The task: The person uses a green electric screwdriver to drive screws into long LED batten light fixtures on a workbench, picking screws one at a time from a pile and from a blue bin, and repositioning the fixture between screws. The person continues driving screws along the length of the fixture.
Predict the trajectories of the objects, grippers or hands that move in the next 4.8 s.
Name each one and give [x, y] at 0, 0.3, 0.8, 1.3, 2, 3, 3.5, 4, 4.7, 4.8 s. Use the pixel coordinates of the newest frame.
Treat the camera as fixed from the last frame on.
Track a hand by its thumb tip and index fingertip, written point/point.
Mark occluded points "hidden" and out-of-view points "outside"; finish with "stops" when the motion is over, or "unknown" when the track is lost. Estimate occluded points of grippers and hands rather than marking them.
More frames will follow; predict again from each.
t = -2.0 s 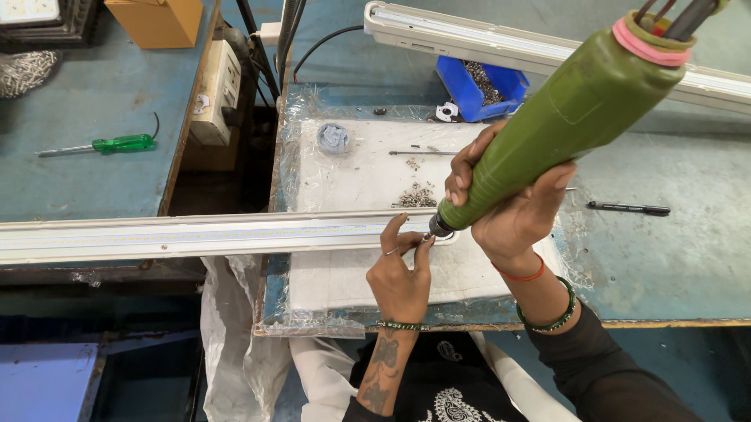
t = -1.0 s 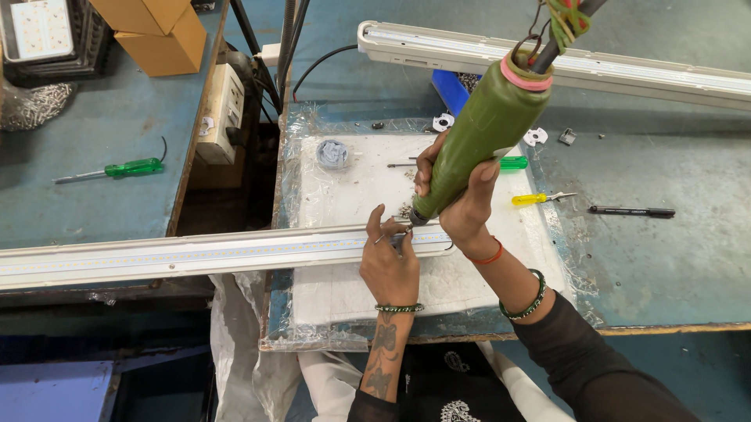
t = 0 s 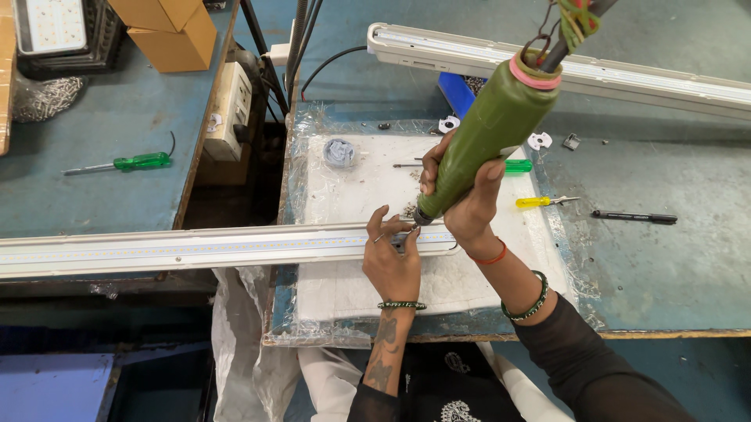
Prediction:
green electric screwdriver: [490, 132] [488, 134] [496, 133] [542, 37] hidden [482, 17] stops
left hand: [414, 230]/[384, 207] [413, 231]/[387, 206] [407, 235]/[393, 216] [399, 230]/[386, 208] [390, 233]/[358, 195] [412, 258]/[405, 233] stops
right hand: [506, 169]/[443, 151] [502, 169]/[441, 151] [510, 166]/[446, 150] [468, 159]/[500, 122] [414, 234]/[403, 228] [423, 230]/[417, 226] [428, 233]/[418, 227] [432, 234]/[420, 227] [427, 235]/[417, 228] [425, 235]/[415, 227]

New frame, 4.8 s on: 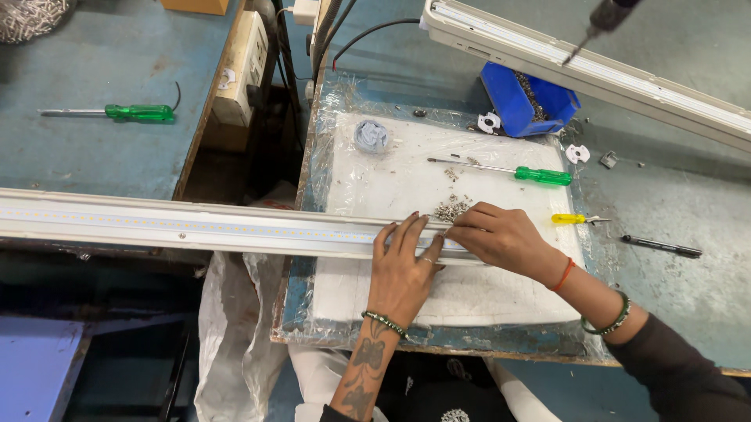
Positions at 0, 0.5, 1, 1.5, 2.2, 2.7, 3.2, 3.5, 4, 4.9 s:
small metal screw: hidden hidden hidden hidden hidden [455, 190] [458, 194] [449, 241] stops
right hand: [456, 240]/[449, 231] [475, 228]/[477, 219] [474, 240]/[472, 229] [467, 242]/[467, 229] [489, 176]/[483, 163] [463, 196]/[457, 190] [464, 202]/[458, 194] [460, 244]/[453, 236] [451, 243]/[442, 239] [450, 240]/[451, 229]

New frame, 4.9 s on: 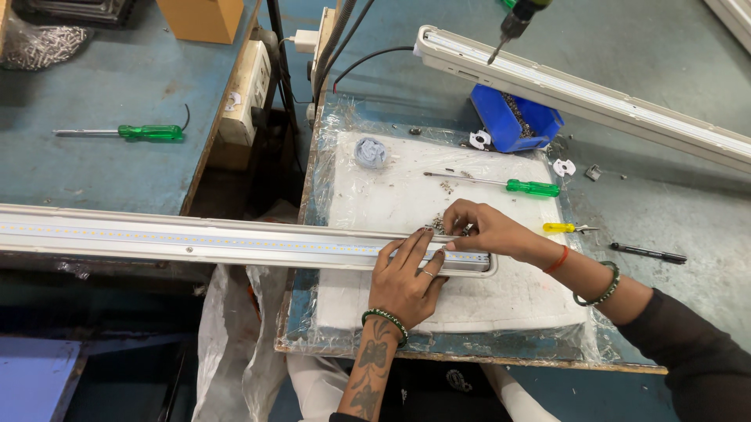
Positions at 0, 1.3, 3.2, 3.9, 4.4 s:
green electric screwdriver: [524, 12] [524, 12] outside [606, 142] [571, 160]
left hand: [439, 278]/[440, 254] [440, 282]/[438, 252] [430, 252]/[438, 247] [431, 252]/[438, 244] unknown
right hand: [447, 249]/[449, 239] [453, 250]/[448, 244] outside [624, 164]/[530, 150] [590, 181]/[508, 168]

